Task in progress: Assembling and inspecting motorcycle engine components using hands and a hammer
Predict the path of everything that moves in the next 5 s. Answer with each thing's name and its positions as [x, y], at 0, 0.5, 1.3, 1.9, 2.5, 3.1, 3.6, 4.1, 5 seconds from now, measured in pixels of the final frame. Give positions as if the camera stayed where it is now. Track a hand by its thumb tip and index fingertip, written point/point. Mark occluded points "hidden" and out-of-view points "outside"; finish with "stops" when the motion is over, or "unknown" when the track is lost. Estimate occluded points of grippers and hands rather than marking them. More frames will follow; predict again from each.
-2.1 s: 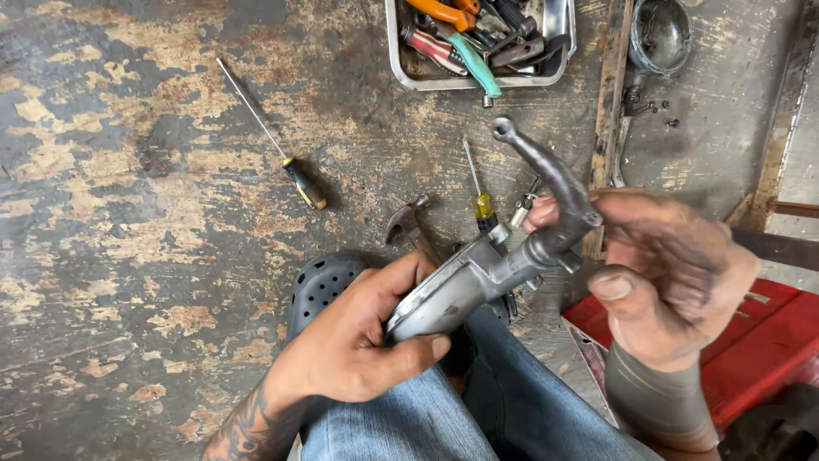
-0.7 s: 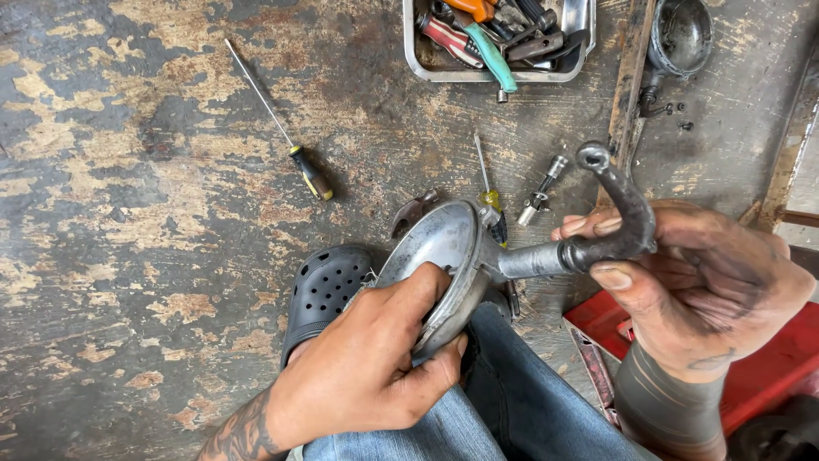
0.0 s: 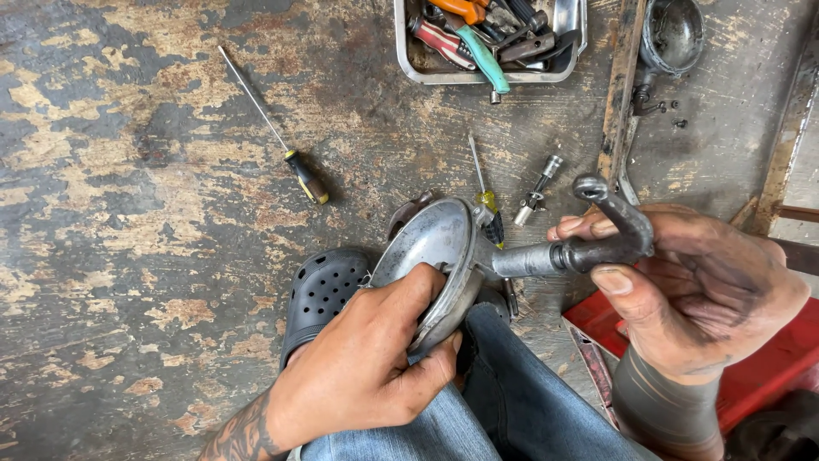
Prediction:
round aluminum clutch cover: [430, 269] [390, 217] [422, 157] [565, 240] [590, 219] [539, 232] [537, 227] [514, 198] [499, 185]
curved lever arm with steel shaft: [599, 252] [561, 239] [490, 232] [536, 315] [592, 325] [576, 312] [582, 298] [566, 274] [566, 266]
left hand: [441, 353]/[433, 324] [442, 287]/[443, 262] [454, 220]/[437, 225] [596, 374]/[621, 345] [598, 345]/[618, 252] [530, 277]/[547, 268] [546, 285]/[554, 284] [519, 247]/[529, 248] [494, 231]/[497, 216]
right hand: [595, 270]/[625, 229] [525, 258]/[530, 216] [462, 233]/[464, 215] [521, 291]/[550, 269] [565, 306]/[587, 275] [543, 298]/[567, 283] [559, 283]/[569, 276] [539, 262]/[551, 253] [540, 258]/[547, 252]

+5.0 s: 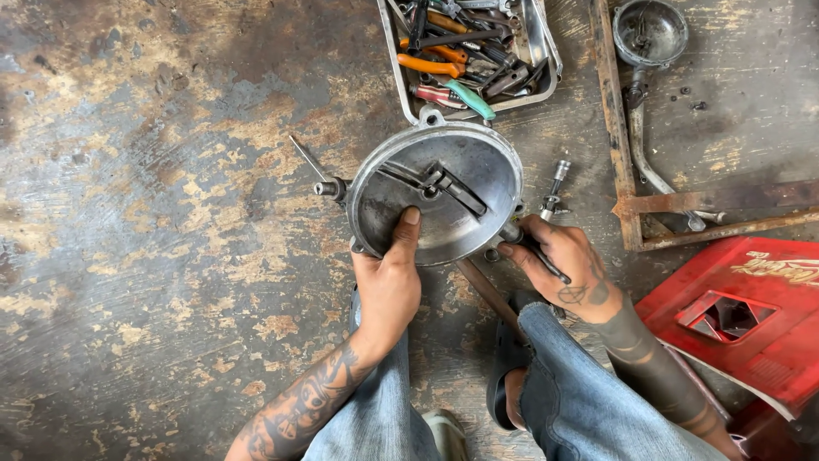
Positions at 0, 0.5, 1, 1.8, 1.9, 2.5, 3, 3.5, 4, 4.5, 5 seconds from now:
round aluminum clutch cover: [435, 192] [470, 224] [462, 216] [452, 194] [445, 192] [426, 190] [411, 192] [402, 206] [404, 208] [409, 197] [413, 195]
curved lever arm with steel shaft: [532, 247] [531, 263] [547, 271] [587, 249] [585, 250] [566, 254] [498, 233] [475, 238] [469, 241] [479, 239] [487, 242]
left hand: [417, 218]/[416, 208] [455, 237]/[453, 215] [457, 236]/[440, 211] [447, 223]/[460, 220] [441, 222]/[452, 216] [432, 216]/[435, 217] [409, 208]/[407, 215] [396, 218]/[394, 222] [400, 220]/[396, 226] [403, 213]/[391, 215] [413, 205]/[400, 203]
right hand: [507, 245]/[513, 239] [514, 245]/[526, 248] [525, 256]/[531, 254] [556, 248]/[576, 239] [557, 250]/[577, 236] [542, 254]/[553, 228] [482, 234]/[489, 218] [463, 241]/[468, 229] [456, 243]/[462, 229] [470, 243]/[472, 228] [478, 243]/[479, 233]

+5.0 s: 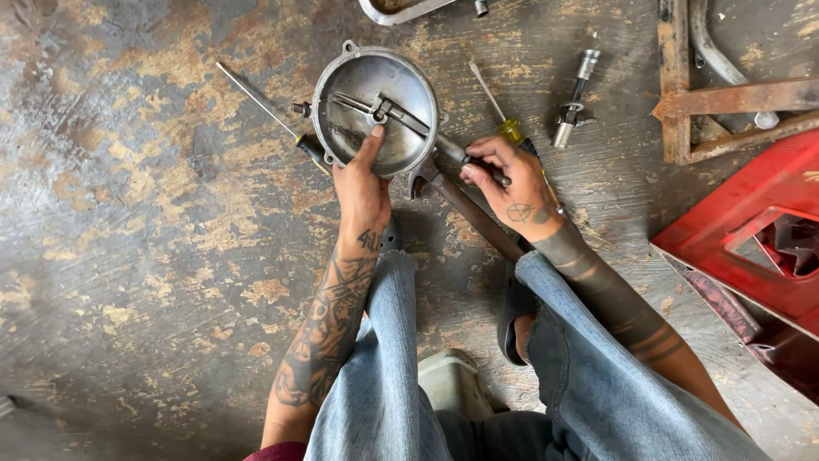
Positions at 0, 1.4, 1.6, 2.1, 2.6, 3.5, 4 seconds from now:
round aluminum clutch cover: [375, 113] [340, 116] [347, 115] [324, 109] [324, 116] [287, 137] [287, 145]
curved lever arm with steel shaft: [480, 165] [459, 183] [460, 172] [457, 163] [458, 177] [455, 200] [458, 211]
dark coil spring: hidden hidden hidden hidden [523, 190] [534, 201] [511, 171]
left hand: [378, 126]/[363, 123] [345, 134]/[345, 134] [348, 129]/[354, 136] [325, 132]/[329, 133] [324, 137]/[309, 127] [297, 151]/[308, 135] [304, 157]/[308, 135]
right hand: [468, 168]/[468, 154] [494, 206]/[497, 150] [516, 180]/[524, 135] [481, 189]/[484, 174] [521, 198]/[503, 175] [537, 234]/[497, 169] [518, 182]/[510, 162]

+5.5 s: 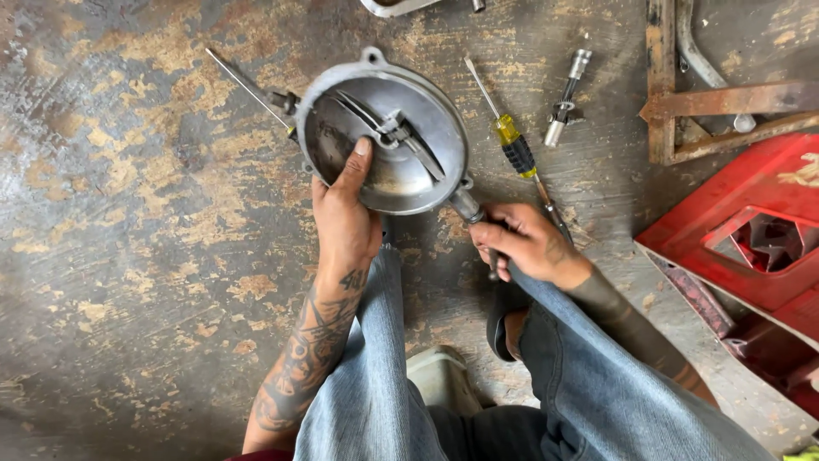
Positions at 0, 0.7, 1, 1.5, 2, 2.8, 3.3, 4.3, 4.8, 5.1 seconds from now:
round aluminum clutch cover: [381, 138] [406, 150] [414, 153] [359, 119] [292, 96] [300, 115] hidden hidden hidden hidden
curved lever arm with steel shaft: [486, 228] [493, 248] [500, 252] [494, 225] [506, 200] [475, 159] [468, 154] hidden hidden hidden
left hand: [360, 145]/[350, 141] [379, 148]/[363, 157] [383, 150]/[369, 159] [345, 140]/[328, 140] [323, 97]/[315, 104] [360, 104]/[350, 109] [404, 155]/[405, 121] unknown
right hand: [480, 225]/[484, 243] [485, 240]/[491, 257] [488, 242]/[495, 259] [496, 244]/[509, 264] [508, 221]/[512, 234] [488, 177]/[486, 197] [490, 185]/[476, 192] unknown

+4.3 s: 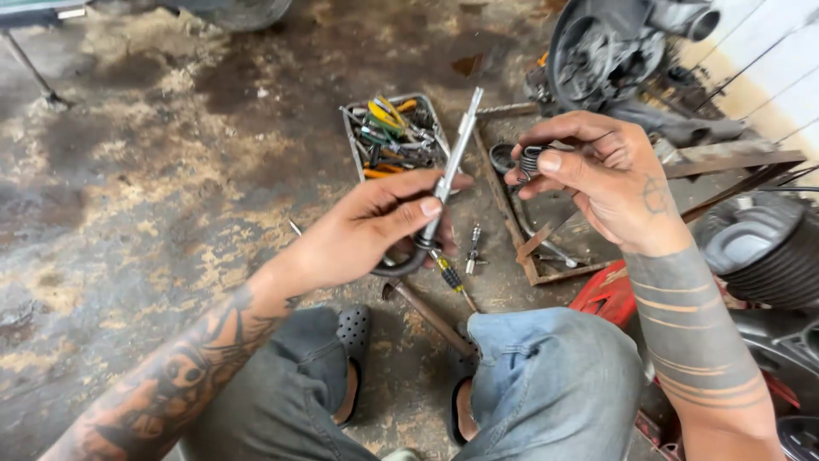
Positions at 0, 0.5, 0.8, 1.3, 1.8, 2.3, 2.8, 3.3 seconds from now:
curved lever arm with steel shaft: [440, 200] [436, 191] [433, 189] [447, 203] [459, 235] [455, 252] [468, 253] [463, 221]
dark coil spring: [534, 161] [538, 141] [535, 143] [550, 159] [498, 226] [476, 243] [489, 237] [467, 240]
left hand: [432, 207]/[466, 182] [426, 211]/[455, 183] [433, 202]/[448, 170] [444, 224]/[455, 192] [448, 250]/[462, 223] [426, 250]/[456, 220] [432, 263]/[470, 228] [458, 230]/[460, 219]
right hand: [549, 162]/[532, 139] [561, 142]/[555, 140] [560, 134]/[552, 140] [581, 164]/[572, 140] [522, 246]/[516, 182] [507, 254]/[500, 154] [515, 242]/[507, 161] [482, 246]/[474, 166]

